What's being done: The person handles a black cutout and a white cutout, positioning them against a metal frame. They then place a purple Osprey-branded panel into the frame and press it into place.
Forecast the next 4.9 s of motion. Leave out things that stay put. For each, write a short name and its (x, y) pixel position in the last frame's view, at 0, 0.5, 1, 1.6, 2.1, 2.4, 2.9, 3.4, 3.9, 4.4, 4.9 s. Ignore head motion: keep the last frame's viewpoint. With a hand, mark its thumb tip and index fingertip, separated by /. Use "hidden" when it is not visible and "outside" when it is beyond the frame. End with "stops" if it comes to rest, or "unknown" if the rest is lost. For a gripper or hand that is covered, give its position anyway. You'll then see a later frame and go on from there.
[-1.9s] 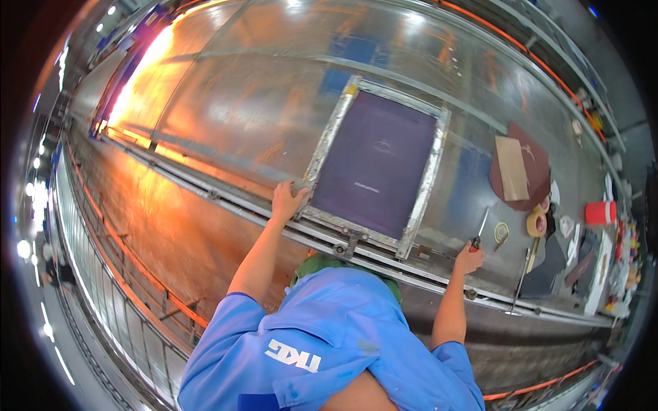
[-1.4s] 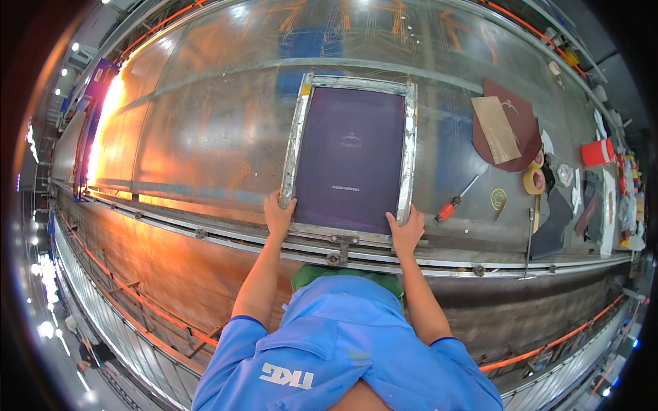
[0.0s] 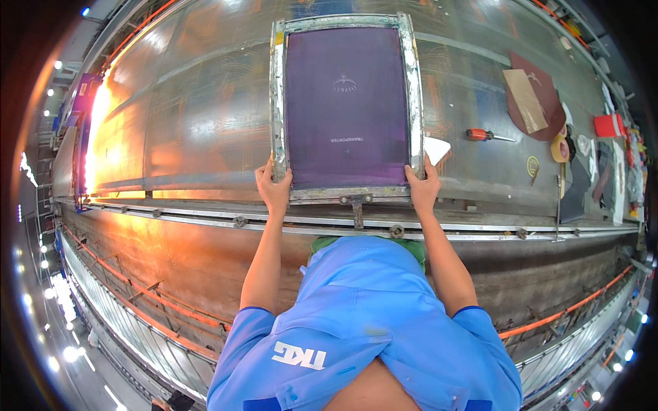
purple printing screen in metal frame: (347, 108) (292, 128) (252, 151) stops
white fabric cutout: (436, 150) (436, 150) (436, 150) (384, 153) (419, 152) (452, 154) (478, 147) (479, 143) stops
left hand: (290, 171)/(273, 155) (241, 189)/(229, 181) (211, 212)/(199, 208) (224, 201)/(213, 193) (372, 184)/(362, 177) (360, 174)/(354, 176) (355, 171)/(349, 177) stops
right hand: (408, 168)/(426, 152) (345, 182)/(364, 157) (301, 206)/(317, 170) (398, 193)/(399, 183) (432, 187)/(433, 186) (424, 180)/(425, 182) (421, 179)/(423, 183) stops

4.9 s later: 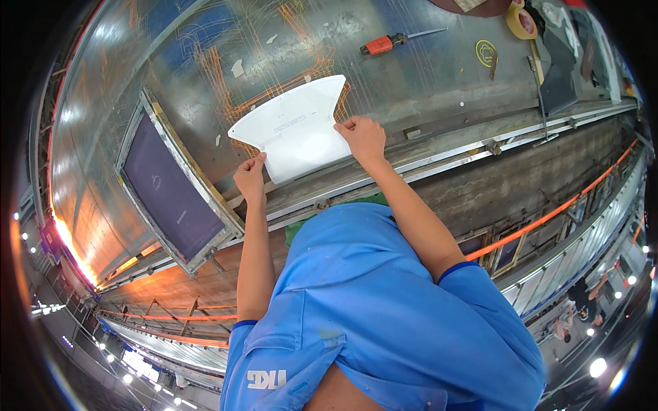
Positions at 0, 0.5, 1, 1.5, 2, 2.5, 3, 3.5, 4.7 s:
left hand: (262, 153)/(260, 160) (264, 154)/(262, 162) (269, 158)/(265, 164) (279, 154)/(276, 162) (279, 159)/(275, 166) (279, 160)/(275, 169) (275, 157)/(271, 166) (274, 150)/(273, 122) (304, 144)/(292, 117)
right hand: (336, 126)/(345, 130) (337, 127)/(347, 131) (342, 129)/(354, 131) (353, 126)/(367, 129) (356, 130)/(369, 135) (354, 132)/(366, 138) (346, 130)/(359, 135) (343, 125)/(318, 108) (314, 141)/(308, 105)

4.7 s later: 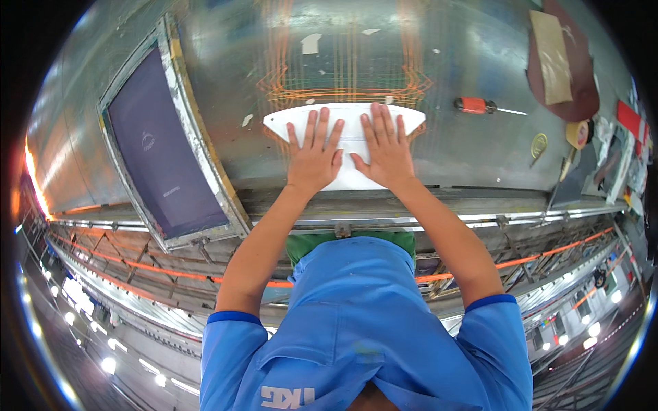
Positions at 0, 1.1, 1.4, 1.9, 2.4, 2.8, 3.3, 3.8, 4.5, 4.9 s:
purple printing screen in metal frame: (164, 147) (164, 147) (164, 147) (164, 147) (164, 147) (165, 146) (334, 81) (353, 85) (349, 103) (344, 105)
white fabric cutout: (347, 142) (347, 134) (343, 132) (343, 127) (348, 130) (348, 133) hidden hidden hidden hidden
left hand: (339, 151)/(341, 120) (362, 133)/(373, 110) (349, 143)/(346, 108) (324, 163)/(333, 137) (201, 174)/(176, 158) (153, 191)/(147, 186) (268, 145)/(239, 124) (263, 136)/(236, 123) (268, 145)/(240, 132) (356, 157)/(350, 128)
right hand: (353, 154)/(364, 114) (377, 183)/(385, 163) (350, 150)/(357, 121) (360, 169)/(347, 138) (344, 164)/(343, 136) (210, 155)/(232, 117) (432, 112)/(459, 88) (419, 133)/(447, 114) (417, 140)/(447, 122) (421, 143)/(450, 125)

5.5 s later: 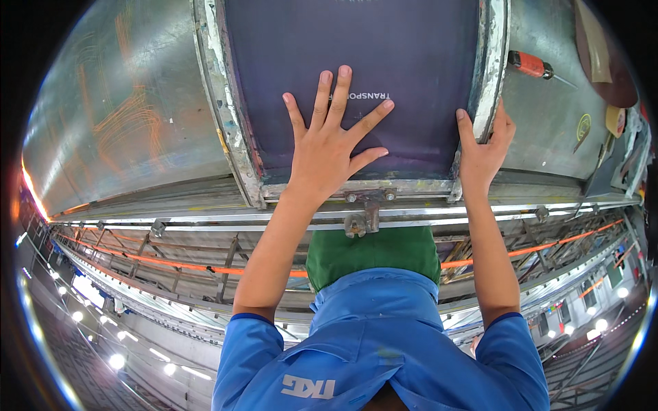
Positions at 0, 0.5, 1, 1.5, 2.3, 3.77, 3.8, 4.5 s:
left hand: (386, 152)/(389, 105) (363, 153)/(361, 105) unknown

